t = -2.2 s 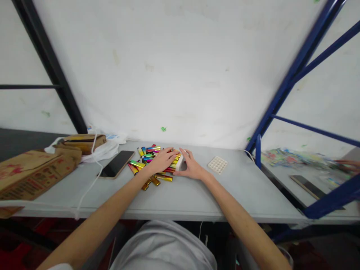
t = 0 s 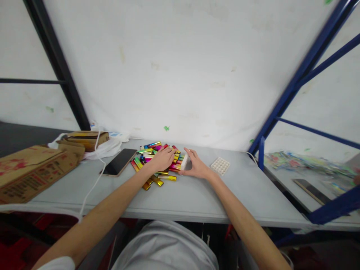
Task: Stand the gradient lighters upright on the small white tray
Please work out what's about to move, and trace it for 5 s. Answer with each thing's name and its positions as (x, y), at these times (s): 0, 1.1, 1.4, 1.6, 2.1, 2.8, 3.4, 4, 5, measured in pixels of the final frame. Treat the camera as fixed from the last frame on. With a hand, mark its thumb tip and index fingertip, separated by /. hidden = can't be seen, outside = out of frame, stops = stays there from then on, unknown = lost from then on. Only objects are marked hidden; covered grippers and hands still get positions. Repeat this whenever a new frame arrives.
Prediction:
small white slotted tray: (184, 162) (184, 163) (184, 163) (184, 163) (184, 162) (191, 164) (197, 163) (196, 158) (195, 159)
left hand: (174, 155)/(178, 152) (177, 157)/(180, 156) (181, 163)/(186, 163) (181, 164)/(185, 162) (178, 159)/(182, 158) (183, 164)/(186, 163) (186, 167)/(184, 165) (183, 166)/(185, 166) (168, 153)/(167, 150)
right hand: (179, 175)/(184, 148) (178, 175)/(183, 147) (179, 176)/(184, 148) (179, 175)/(184, 148) (179, 175)/(184, 148) (188, 177)/(190, 148) (194, 175)/(197, 159) (198, 164)/(200, 158) (201, 163)/(199, 158)

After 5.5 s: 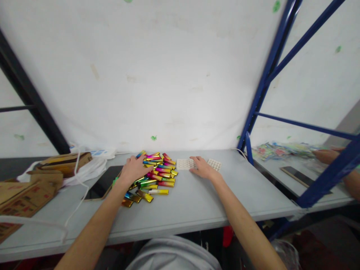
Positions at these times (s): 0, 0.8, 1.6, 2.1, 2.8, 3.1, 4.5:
gold gradient lighter: (141, 155) (146, 154) (167, 157) (162, 158) (166, 160) (176, 161) (192, 156)
left hand: (152, 166)/(146, 158) (154, 154)/(154, 150) (171, 149)/(167, 162) (164, 153)/(160, 163) (170, 153)/(172, 158) (182, 154)/(183, 156) (194, 157)/(192, 157)
right hand: (191, 169)/(190, 158) (193, 170)/(192, 153) (191, 169)/(190, 154) (191, 169)/(191, 153) (191, 170)/(191, 153) (192, 172)/(192, 153) (192, 171)/(194, 149)

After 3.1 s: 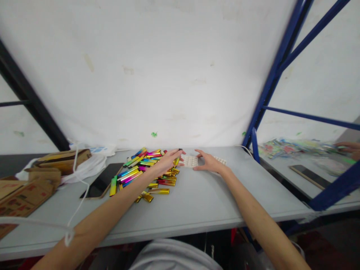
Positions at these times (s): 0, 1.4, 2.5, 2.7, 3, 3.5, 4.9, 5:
gold gradient lighter: (178, 159) (195, 154) stops
blue-gold gradient lighter: hidden hidden hidden hidden hidden (149, 160) (175, 158) (173, 159)
left hand: (184, 151)/(185, 154) (196, 154)/(195, 154) (165, 161)/(168, 157) (160, 162)/(163, 156) (160, 163)/(164, 160) (151, 164)/(154, 164) (179, 150)/(176, 164) (177, 150)/(173, 164)
right hand: (195, 170)/(194, 150) (195, 169)/(196, 146) (195, 168)/(195, 158) stops

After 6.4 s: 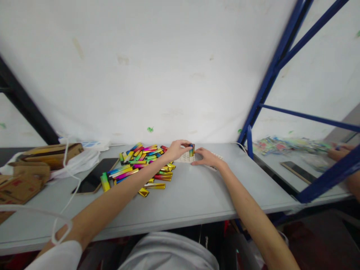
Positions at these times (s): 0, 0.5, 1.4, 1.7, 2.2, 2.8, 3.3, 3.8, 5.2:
magenta-gold gradient lighter: hidden hidden hidden hidden hidden (158, 156) (163, 151) (174, 154) (171, 159)
left hand: (193, 148)/(193, 147) (192, 149)/(194, 150) (192, 149)/(194, 142) (173, 155)/(171, 156) (164, 164)/(162, 164) (165, 159)/(164, 157) (170, 154)/(170, 150) (181, 156)/(178, 155) (175, 152)/(170, 164)

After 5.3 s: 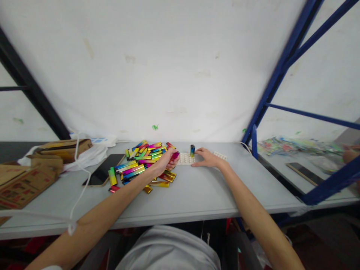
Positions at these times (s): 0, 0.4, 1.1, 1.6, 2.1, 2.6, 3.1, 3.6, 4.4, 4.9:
magenta-gold gradient lighter: (175, 156) (174, 156) (174, 156) (178, 153) (187, 149) (192, 152) stops
left hand: (178, 151)/(173, 161) (178, 150)/(173, 160) (178, 149)/(173, 160) (182, 146)/(180, 153) (192, 145)/(190, 145) (193, 150)/(194, 149) (192, 149)/(194, 149) (192, 149)/(194, 148) (194, 151)/(192, 150) (167, 162)/(168, 163)

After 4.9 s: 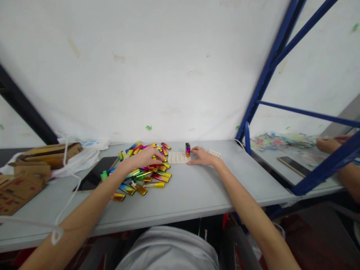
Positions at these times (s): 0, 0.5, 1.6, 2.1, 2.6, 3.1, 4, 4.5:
green-gold gradient lighter: hidden (161, 159) (167, 150) (166, 153) (166, 153) (166, 153) (170, 152) (180, 154)
left hand: (162, 163)/(164, 164) (163, 164)/(163, 163) (174, 148)/(172, 151) (174, 147)/(164, 156) (171, 151)/(165, 158) (172, 151)/(165, 159) (178, 151)/(173, 154) (185, 147)/(185, 152)

